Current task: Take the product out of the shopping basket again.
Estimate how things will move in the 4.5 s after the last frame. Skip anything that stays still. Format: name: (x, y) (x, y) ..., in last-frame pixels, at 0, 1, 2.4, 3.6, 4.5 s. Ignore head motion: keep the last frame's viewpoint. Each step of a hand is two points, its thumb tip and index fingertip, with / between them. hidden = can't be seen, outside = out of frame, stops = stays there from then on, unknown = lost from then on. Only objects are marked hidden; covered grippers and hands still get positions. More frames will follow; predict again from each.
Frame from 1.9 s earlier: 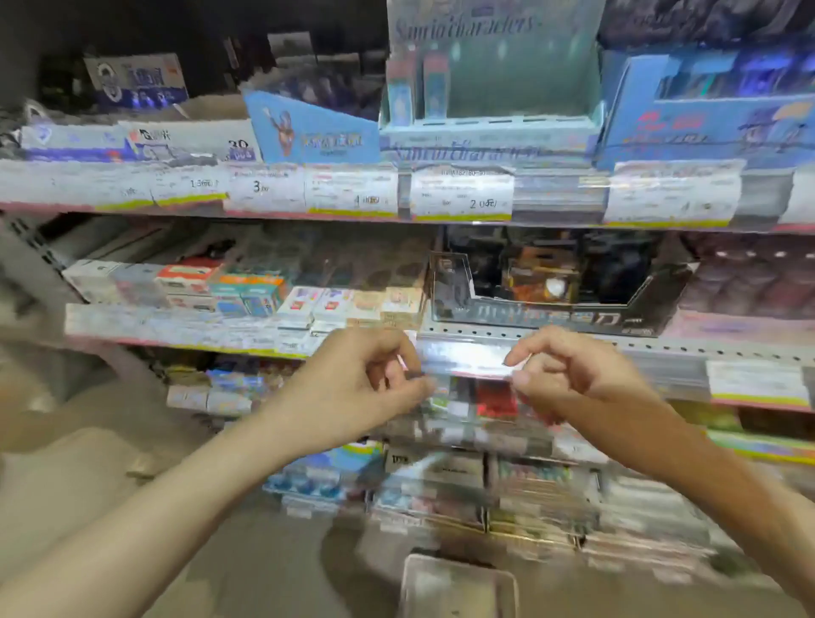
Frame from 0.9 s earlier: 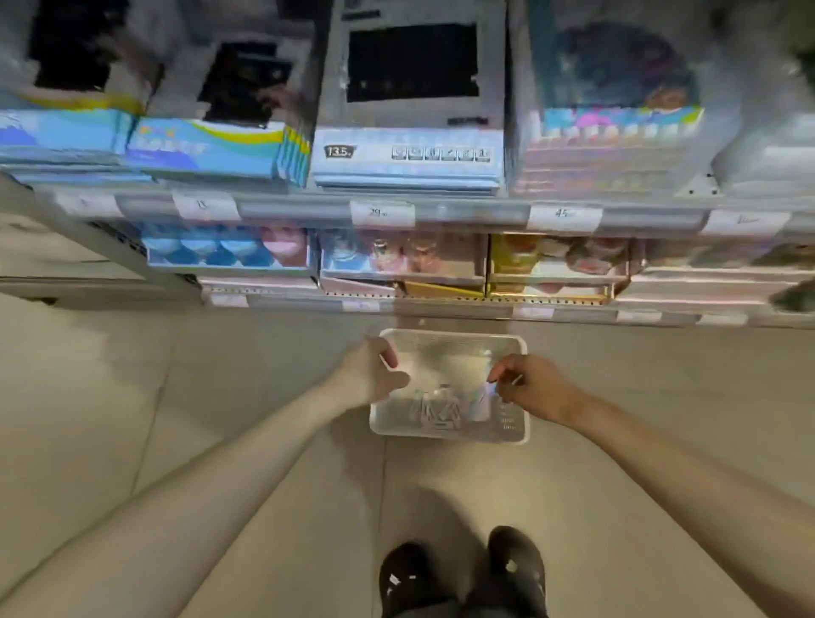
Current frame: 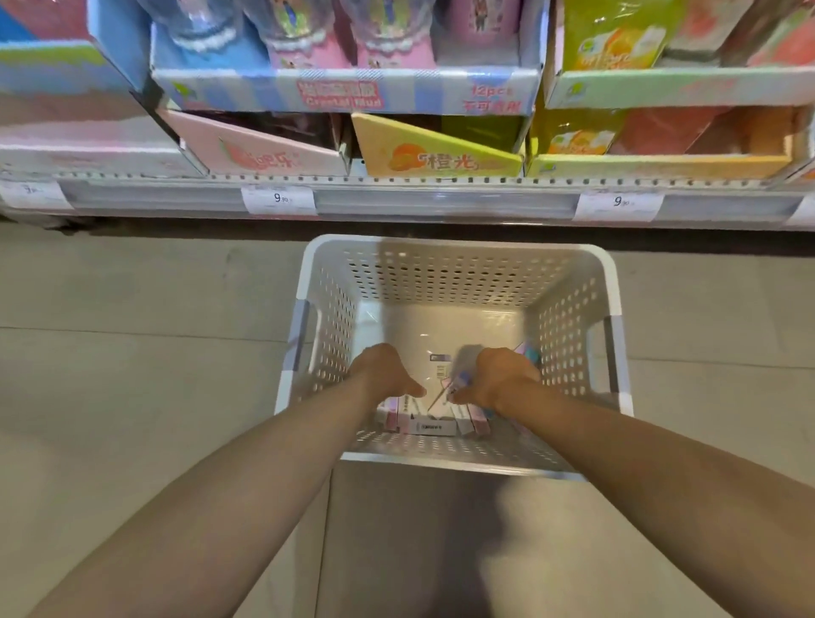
bunch of pastel stick erasers: (397, 412) (374, 380) (373, 376) hidden hidden
bunch of pastel stick erasers: (448, 408) (424, 386) (410, 407) hidden hidden
left hand: (430, 393)/(394, 378) (386, 366)/(383, 359) (395, 360)/(389, 352) unknown
right hand: (450, 390)/(477, 373) (425, 392)/(433, 387) (418, 416)/(414, 402) unknown

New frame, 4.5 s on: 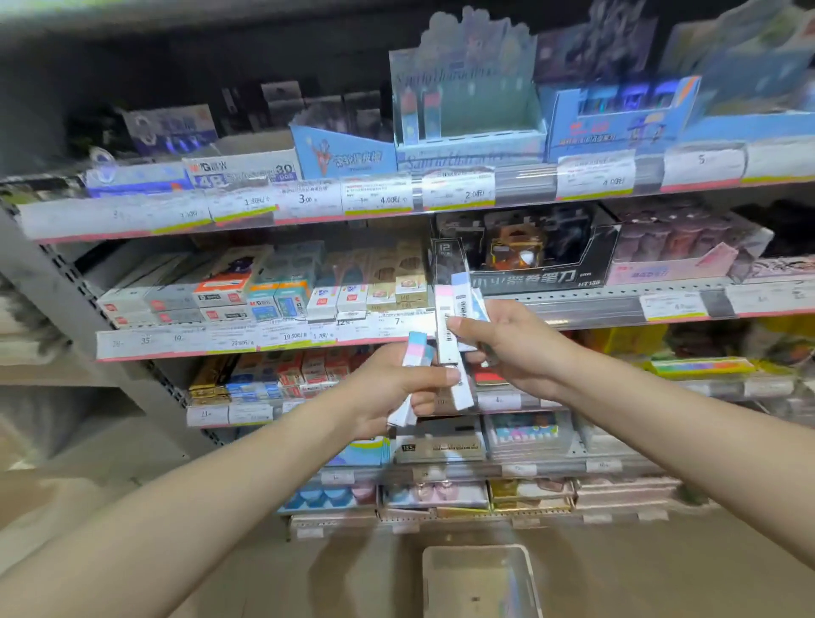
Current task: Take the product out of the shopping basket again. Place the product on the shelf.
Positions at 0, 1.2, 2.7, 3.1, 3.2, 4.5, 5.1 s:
bunch of pastel stick erasers: (411, 376) (505, 190) (396, 111) (390, 118) (388, 117) (397, 132) (392, 114)
bunch of pastel stick erasers: (456, 319) (599, 158) (511, 43) (469, 57) (465, 65) (463, 31) (494, 37)
blue stick eraser with pink tip: hidden (533, 187) (464, 105) (436, 101) (436, 109) hidden hidden
purple stick eraser with teal tip: hidden hidden hidden hidden hidden (420, 88) (441, 107)
left hand: (456, 380)/(451, 370) (549, 168)/(561, 177) (412, 115)/(420, 121) (391, 125)/(412, 103) (392, 122)/(411, 105) (434, 143)/(448, 131) (434, 122)/(427, 123)
right hand: (441, 323)/(437, 328) (589, 162)/(564, 173) (466, 70)/(481, 80) (442, 82)/(456, 84) (439, 91)/(458, 93) (423, 76)/(426, 77) (451, 71)/(453, 72)

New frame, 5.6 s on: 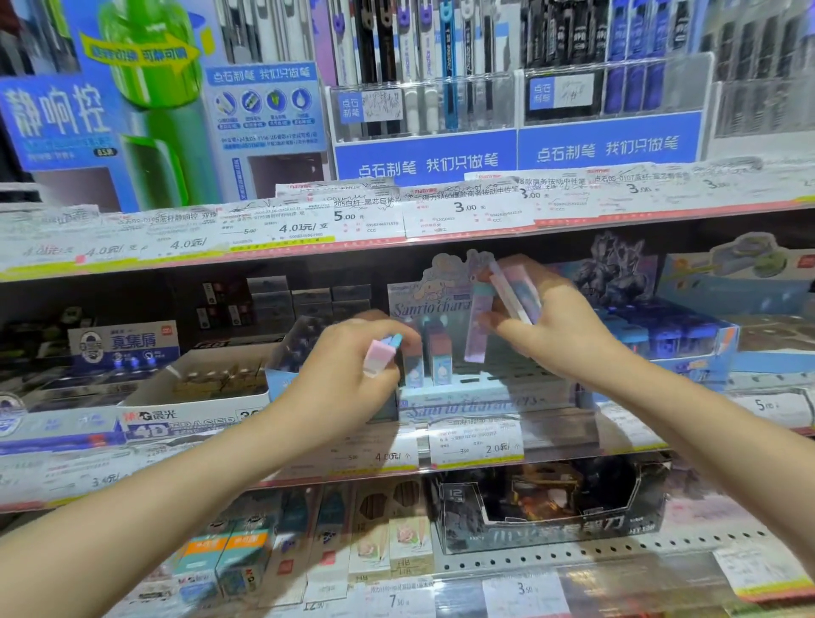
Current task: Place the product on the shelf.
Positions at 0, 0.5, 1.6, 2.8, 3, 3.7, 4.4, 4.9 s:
bunch of pastel stick erasers: (381, 353) (397, 362) (395, 357) (387, 421) (392, 387) (400, 364) stops
bunch of pastel stick erasers: (514, 291) (479, 302) (475, 317) (532, 288) (516, 298) (499, 283) (477, 295) (472, 306)
purple stick eraser with teal tip: (479, 322) (461, 323) (457, 335) hidden hidden hidden hidden hidden
purple stick eraser with teal tip: hidden hidden hidden (453, 358) (443, 339) (472, 320) (459, 331) (459, 342)
left hand: (395, 356)/(425, 344) (397, 359)/(444, 322) (401, 347)/(454, 318) (455, 359)/(472, 398) (451, 367)/(439, 380) (398, 355)/(439, 314) (403, 350)/(440, 323) (402, 348)/(442, 324)
right hand: (483, 312)/(485, 284) (463, 310)/(456, 277) (479, 336)/(447, 312) (476, 330)/(476, 297) (457, 326)/(468, 310) (474, 302)/(483, 289) (449, 311)/(449, 280) (453, 326)/(450, 303)

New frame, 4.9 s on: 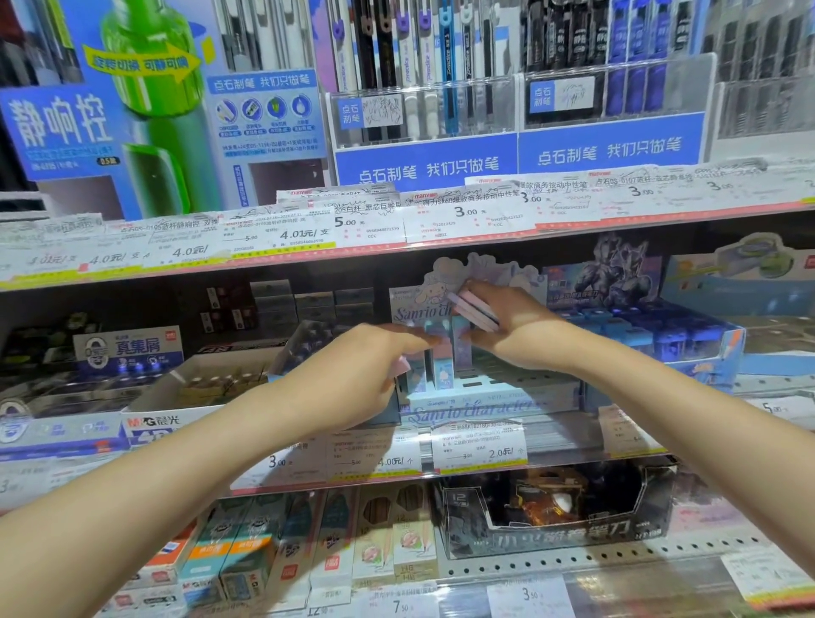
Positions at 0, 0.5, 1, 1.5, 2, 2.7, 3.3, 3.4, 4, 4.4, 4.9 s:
bunch of pastel stick erasers: (400, 366) (400, 368) (385, 352) (393, 430) (400, 389) (401, 371) (403, 373) (403, 372) (409, 368) hidden hidden
bunch of pastel stick erasers: (474, 310) (482, 323) (502, 314) (465, 328) (501, 294) (512, 293) (480, 311) (481, 318) (514, 309) (471, 330) (508, 296)
pink stick eraser with purple tip: hidden hidden hidden (405, 443) (449, 371) (482, 329) (463, 344) (464, 348) (465, 352) hidden hidden
blue stick eraser with pink tip: hidden hidden hidden hidden hidden hidden hidden hidden hidden (400, 414) (458, 372)
left hand: (404, 352)/(444, 328) (406, 356)/(450, 330) (400, 357)/(425, 347) (446, 426)/(463, 376) (448, 393)/(439, 404) (405, 374)/(437, 334) (414, 377)/(457, 339) (416, 374)/(458, 341) (412, 378)/(445, 349) (423, 427)/(494, 385) (449, 393)/(450, 392)
right hand: (456, 329)/(452, 306) (472, 338)/(456, 323) (466, 335)/(477, 347) (422, 373)/(424, 370) (450, 335)/(457, 327) (490, 311)/(488, 288) (462, 331)/(465, 318) (463, 338)/(455, 326) (471, 329)/(478, 331) (420, 365)/(422, 355) (462, 324)/(471, 331)

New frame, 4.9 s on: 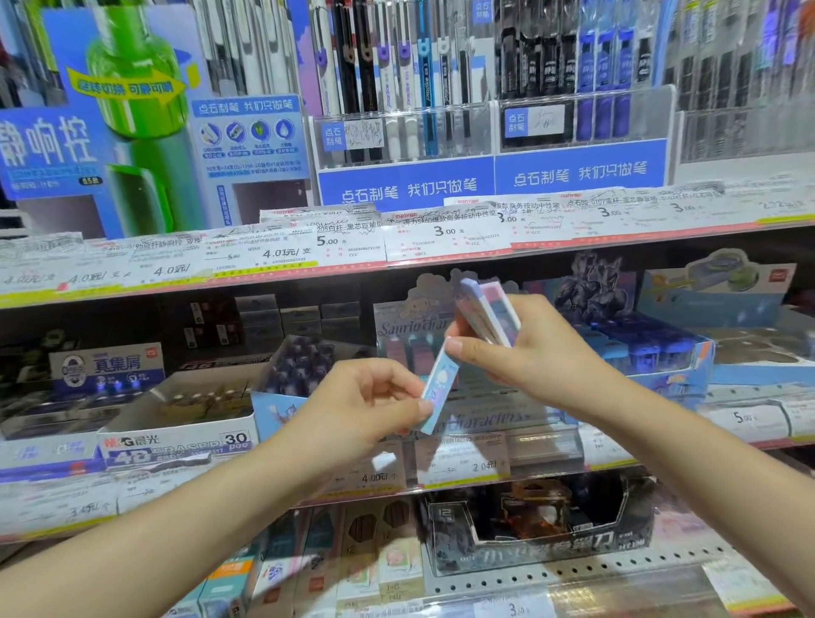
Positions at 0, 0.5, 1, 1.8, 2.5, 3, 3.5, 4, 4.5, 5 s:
bunch of pastel stick erasers: (488, 311) (499, 303) (476, 321) (487, 343) (494, 323) (502, 313) (474, 346) (492, 335) (482, 361) (486, 371)
blue stick eraser with pink tip: (439, 386) (463, 344) (450, 357) hidden hidden hidden hidden hidden hidden hidden
blue stick eraser with pink tip: hidden hidden hidden hidden (442, 354) (470, 351) (451, 372) stops
left hand: (431, 407)/(432, 406) (427, 407)/(425, 353) (407, 422)/(438, 361) (447, 352)/(436, 350) (459, 392)/(415, 363) (456, 451)/(435, 341) (440, 466)/(442, 346) (455, 406)/(448, 346) (473, 336)/(452, 345) (459, 391)/(464, 377)
right hand: (443, 339)/(452, 346) (468, 329)/(459, 300) (452, 346)/(450, 335) (458, 326)/(438, 362) (457, 323)/(457, 350) (471, 329)/(465, 328) (445, 358)/(462, 367) (459, 353)/(487, 372) (432, 375)/(434, 377) (451, 400)/(463, 406)

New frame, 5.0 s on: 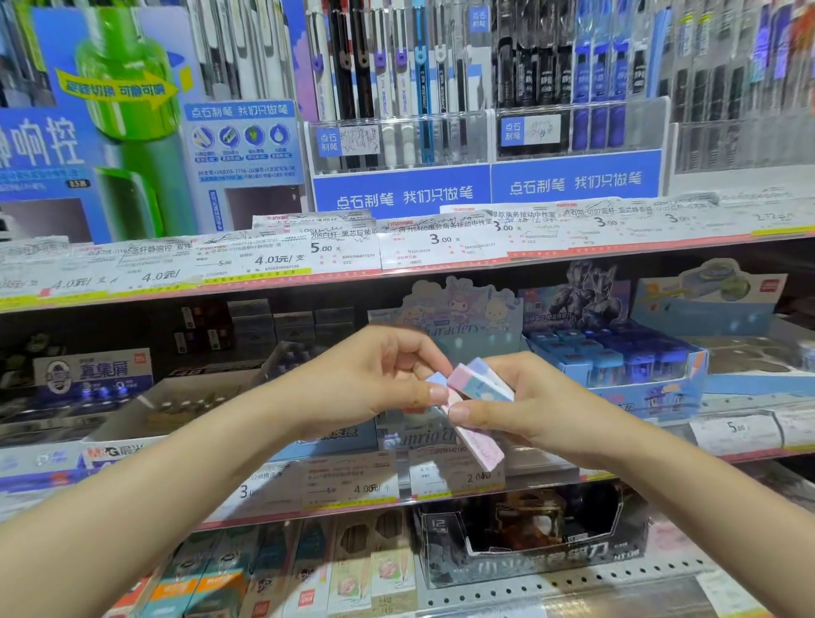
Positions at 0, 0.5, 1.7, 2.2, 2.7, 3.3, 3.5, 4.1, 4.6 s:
bunch of pastel stick erasers: (481, 381) (512, 307) (468, 330) (473, 338) (486, 333) (520, 374) (515, 349) (493, 313) (477, 324)
pink stick eraser with purple tip: (469, 427) (492, 343) (463, 354) (463, 362) hidden hidden hidden hidden hidden
blue stick eraser with pink tip: hidden hidden hidden hidden hidden (462, 370) (469, 399) (479, 346) (462, 352)
left hand: (454, 401)/(459, 386) (438, 438)/(443, 350) (448, 447)/(449, 363) (444, 441)/(445, 358) (459, 370)/(472, 336) (445, 351)/(434, 345) (453, 367)/(444, 363) (444, 426)/(457, 349) (448, 430)/(464, 348)
right hand: (446, 410)/(458, 416) (480, 320)/(480, 297) (455, 347)/(456, 328) (468, 346)/(468, 343) (450, 357)/(446, 365) (483, 343)/(462, 377) (458, 387)/(497, 371) (474, 331)/(470, 315) (468, 335)/(459, 317)

